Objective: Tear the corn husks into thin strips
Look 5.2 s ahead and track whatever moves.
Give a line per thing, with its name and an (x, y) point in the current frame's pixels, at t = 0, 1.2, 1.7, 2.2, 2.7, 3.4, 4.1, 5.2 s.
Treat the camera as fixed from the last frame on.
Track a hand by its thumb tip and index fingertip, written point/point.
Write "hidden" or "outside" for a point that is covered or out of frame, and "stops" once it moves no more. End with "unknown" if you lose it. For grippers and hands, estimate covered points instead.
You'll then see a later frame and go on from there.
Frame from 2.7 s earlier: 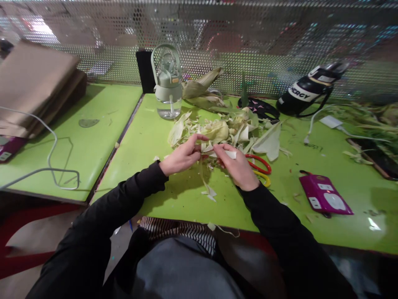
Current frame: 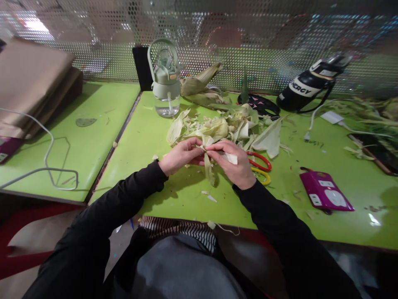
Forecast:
knotted corn husk strips: (206, 150) (206, 149) (204, 148) (203, 144) (212, 156) (202, 146) (208, 151) (206, 156)
left hand: (206, 149)/(203, 147) (199, 154)/(202, 156) (199, 143)/(199, 143) (197, 140)/(196, 140) (212, 159)/(212, 161) (202, 143)/(199, 144) (213, 161)/(210, 164) (208, 158)/(210, 164)
right hand: (207, 152)/(204, 150) (209, 153)/(207, 154) (206, 149)/(211, 154) (204, 152)/(209, 136) (214, 148)/(209, 148) (206, 152)/(210, 157) (210, 147)/(208, 153) (209, 152)/(205, 153)

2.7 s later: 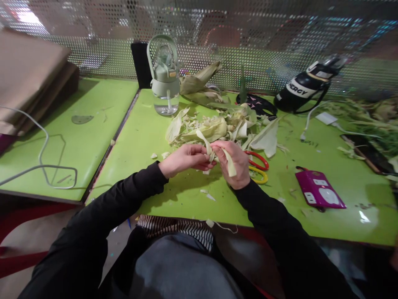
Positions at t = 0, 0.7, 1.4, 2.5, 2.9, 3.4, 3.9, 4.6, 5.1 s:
knotted corn husk strips: (211, 154) (202, 145) (208, 149) (206, 155) (208, 154) stops
left hand: (211, 158)/(211, 160) (202, 142)/(198, 142) (212, 159)/(209, 163) (208, 157)/(209, 163) (201, 151)/(207, 153) (205, 154)/(209, 153) stops
right hand: (213, 147)/(209, 146) (206, 150)/(210, 156) (210, 146)/(207, 152) (209, 150)/(205, 151) (209, 151)/(207, 152) (212, 149)/(209, 148) stops

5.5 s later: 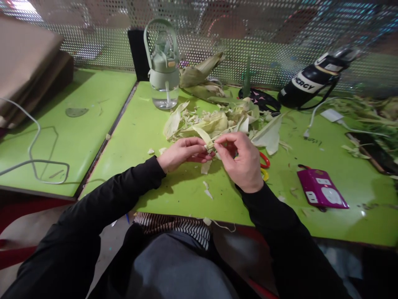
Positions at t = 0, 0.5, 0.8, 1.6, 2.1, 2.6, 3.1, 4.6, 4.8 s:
knotted corn husk strips: (210, 147) (208, 147) (209, 144) (220, 147) (219, 147) (205, 145) (210, 144) (215, 152) (213, 151)
left hand: (207, 148)/(205, 148) (207, 150)/(208, 150) (207, 145)/(206, 142) (209, 151)/(204, 145) (210, 164)/(208, 153) (204, 137)/(202, 139) (203, 142)/(206, 140) (215, 162)/(208, 156) (217, 157)/(207, 161)
right hand: (216, 144)/(216, 144) (211, 145)/(209, 146) (212, 143)/(219, 147) (206, 150)/(207, 150) (208, 149)/(210, 146) (205, 156)/(205, 143) (209, 146)/(212, 138) (227, 134)/(219, 144) (222, 136)/(215, 145)

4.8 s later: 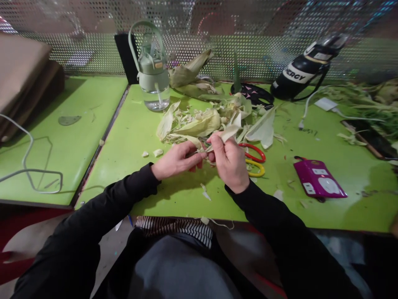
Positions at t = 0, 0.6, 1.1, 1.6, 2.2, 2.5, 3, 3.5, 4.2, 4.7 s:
knotted corn husk strips: (205, 149) (204, 149) (198, 148) (200, 143) (200, 144) (200, 146) (202, 152) (203, 156) (198, 147) (197, 147)
left hand: (209, 155)/(200, 159) (201, 145)/(202, 153) (195, 134)/(193, 152) (195, 143)/(191, 137) (194, 141)/(190, 144) (196, 146)/(195, 144) (205, 150)/(202, 157) (205, 160)/(207, 168) (198, 142)/(197, 148) (199, 148)/(199, 149)
right hand: (212, 134)/(207, 143) (207, 135)/(207, 145) (193, 152)/(194, 150) (199, 144)/(200, 141) (201, 140)/(202, 142) (198, 141)/(200, 144) (199, 142)/(199, 145) (201, 141)/(203, 145) (204, 138)/(205, 144) (195, 147)/(202, 154)

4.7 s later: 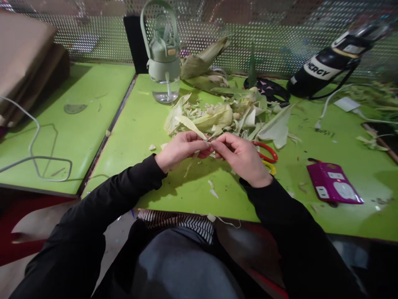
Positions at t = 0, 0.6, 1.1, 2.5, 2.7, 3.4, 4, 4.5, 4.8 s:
left hand: (210, 144)/(211, 145) (202, 137)/(213, 135) (219, 147)/(220, 145) (213, 143)/(212, 143) (216, 150)/(212, 150) (206, 140)/(217, 148) (214, 160)/(216, 165) (214, 146)/(219, 158) (209, 145)/(217, 149)
right hand: (207, 143)/(212, 150) (204, 147)/(213, 154) (208, 155)/(221, 172) (214, 142)/(220, 152) (210, 139)/(216, 143) (220, 132)/(217, 146) (210, 142)/(211, 142) (219, 132)/(214, 139) (215, 135)/(217, 144)

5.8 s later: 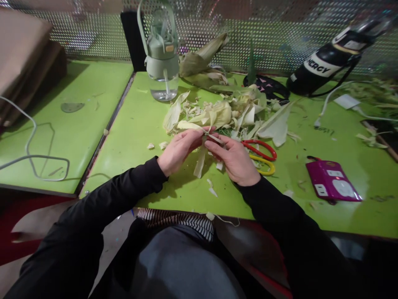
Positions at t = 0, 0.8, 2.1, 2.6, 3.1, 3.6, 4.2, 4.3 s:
left hand: (203, 130)/(213, 136) (218, 138)/(216, 140) (204, 138)/(212, 141) (204, 135)/(212, 135) (212, 144)/(211, 144) (202, 131)/(201, 133) (208, 153)/(206, 156) (209, 148)/(207, 151)
right hand: (202, 141)/(203, 141) (206, 145)/(214, 154) (210, 138)/(212, 153) (203, 152)/(200, 152) (210, 138)/(214, 140) (201, 144)/(205, 144) (205, 142)/(209, 136) (205, 143)/(210, 137)

